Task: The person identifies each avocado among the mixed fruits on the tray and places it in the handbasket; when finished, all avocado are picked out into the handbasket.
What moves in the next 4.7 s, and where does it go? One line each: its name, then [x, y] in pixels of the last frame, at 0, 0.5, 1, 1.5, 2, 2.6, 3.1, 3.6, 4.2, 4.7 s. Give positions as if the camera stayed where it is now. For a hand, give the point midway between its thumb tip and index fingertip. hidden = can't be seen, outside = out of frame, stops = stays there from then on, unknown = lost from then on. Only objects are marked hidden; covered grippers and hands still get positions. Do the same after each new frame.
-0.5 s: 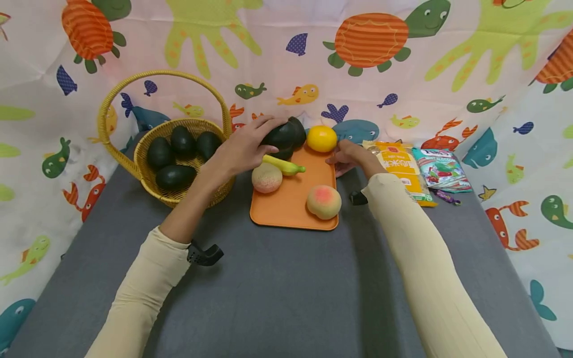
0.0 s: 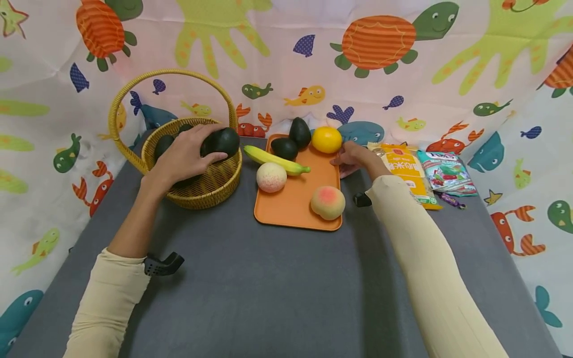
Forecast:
dark green avocado: [220, 143] [212, 161] [211, 164] [210, 166] [209, 171] stops
dark green avocado: [284, 148] [284, 148] [284, 148] [284, 148] [284, 148] [284, 148] [284, 148] [289, 153] [290, 147] [292, 138]
left hand: [229, 143] [220, 161] [220, 165] [221, 160] [233, 148] [281, 142] [298, 133] [304, 139] [298, 146] [298, 135]

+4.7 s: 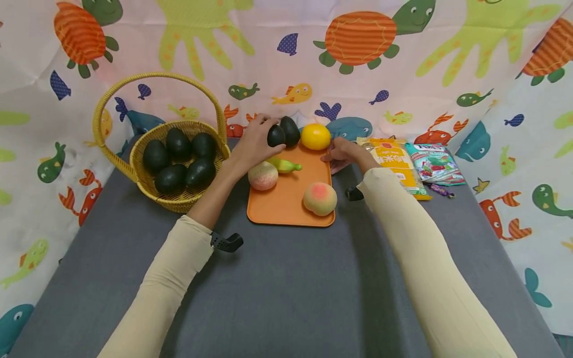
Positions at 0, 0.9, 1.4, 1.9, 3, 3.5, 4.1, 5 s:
dark green avocado: [277, 135] [214, 155] [215, 162] stops
left hand: [286, 134] [224, 148] [224, 162] [227, 160] [226, 149] [263, 139] [290, 128] [298, 135]

